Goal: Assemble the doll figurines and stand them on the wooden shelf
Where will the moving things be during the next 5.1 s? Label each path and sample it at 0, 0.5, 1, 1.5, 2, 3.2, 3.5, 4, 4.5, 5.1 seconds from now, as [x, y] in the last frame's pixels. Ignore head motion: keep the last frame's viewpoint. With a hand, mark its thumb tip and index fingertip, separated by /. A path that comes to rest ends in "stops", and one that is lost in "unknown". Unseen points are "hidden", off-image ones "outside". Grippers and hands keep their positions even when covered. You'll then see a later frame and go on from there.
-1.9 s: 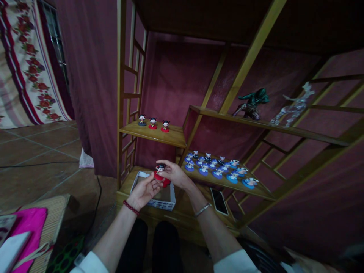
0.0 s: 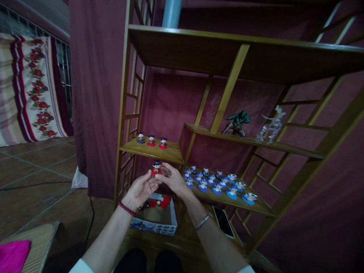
black-haired doll on red base: [156, 169] [159, 161] [163, 156] [166, 151] [169, 148] [169, 149] [170, 150] [173, 149] [174, 148] [174, 145]
left hand: [152, 173]/[155, 173] [154, 163]/[158, 166] [157, 160]/[158, 160] [159, 158]/[162, 153] [161, 156]/[166, 151] [163, 156]/[166, 153] [164, 156]/[167, 153] [166, 155]/[170, 152] [169, 154]/[170, 156] [169, 153]/[171, 155]
right hand: [155, 176]/[156, 167] [158, 169]/[158, 159] [161, 163]/[162, 154] [164, 157]/[167, 147] [167, 153]/[172, 140] [170, 159]/[170, 154] [168, 160]/[168, 158] [171, 162]/[171, 156] [170, 164]/[170, 154] [164, 162]/[168, 154]

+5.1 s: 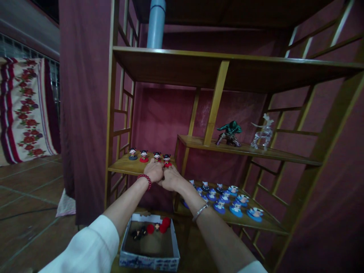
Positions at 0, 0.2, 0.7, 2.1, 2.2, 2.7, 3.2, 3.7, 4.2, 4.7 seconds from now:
left hand: [162, 170]/[165, 172] [163, 168]/[164, 171] [163, 167]/[162, 172] [134, 159]/[130, 158] [136, 158]/[130, 157] [138, 157]/[130, 155] [137, 157]/[129, 155] [136, 158]/[130, 157] [149, 159]/[141, 160] [149, 159]/[141, 159]
right hand: [158, 181]/[161, 171] [156, 182]/[162, 170] [156, 181]/[163, 170] [147, 169]/[144, 169] stops

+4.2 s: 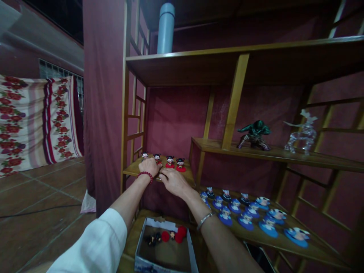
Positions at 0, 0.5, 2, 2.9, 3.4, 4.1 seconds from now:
left hand: [162, 164]/[154, 164] [162, 163]/[154, 163] [171, 166]/[165, 165] [170, 167]/[165, 166] [170, 167]/[164, 166] [170, 168]/[174, 167]
right hand: [161, 174]/[159, 175] [161, 174]/[158, 174] [173, 177]/[164, 178] [174, 176]/[165, 178] [174, 177]/[166, 178] [173, 179]/[177, 177]

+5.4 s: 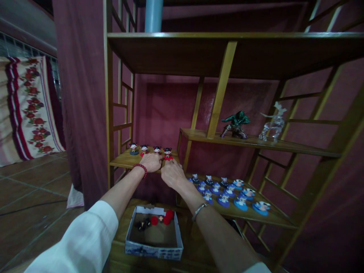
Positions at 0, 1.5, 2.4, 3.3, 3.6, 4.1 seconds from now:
left hand: [160, 161]/[162, 162] [160, 161]/[164, 160] [159, 161]/[160, 162] [155, 189]/[158, 175] [155, 196]/[157, 182] [151, 214]/[155, 206]
right hand: [165, 169]/[166, 167] [167, 166]/[167, 162] [164, 168]/[162, 166] [158, 191]/[155, 177] [156, 198]/[153, 184] [155, 216]/[151, 208]

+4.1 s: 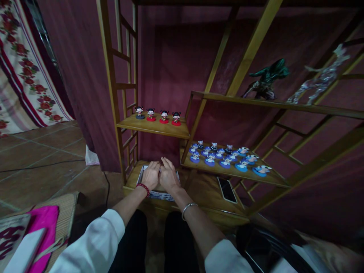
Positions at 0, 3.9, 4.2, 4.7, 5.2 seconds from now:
left hand: [158, 170]/[162, 165] [161, 185]/[162, 184] stops
right hand: [162, 171]/[159, 165] [171, 177]/[169, 175] [169, 178]/[168, 176] [169, 180]/[167, 176] unknown

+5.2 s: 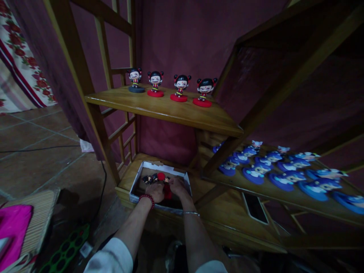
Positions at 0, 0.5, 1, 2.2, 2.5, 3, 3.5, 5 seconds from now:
small black-haired doll figure: [167, 180] [167, 181] [170, 180] [174, 179] [173, 178] [170, 175] [172, 172] [169, 173]
round red doll base: [171, 186] [168, 194] stops
left hand: [164, 192]/[165, 187] [162, 196]/[165, 192] [162, 195]/[166, 188] [165, 193]/[169, 188] [164, 188]/[167, 182] [159, 182]/[160, 172] [157, 179]/[158, 170] [162, 176]/[163, 176]

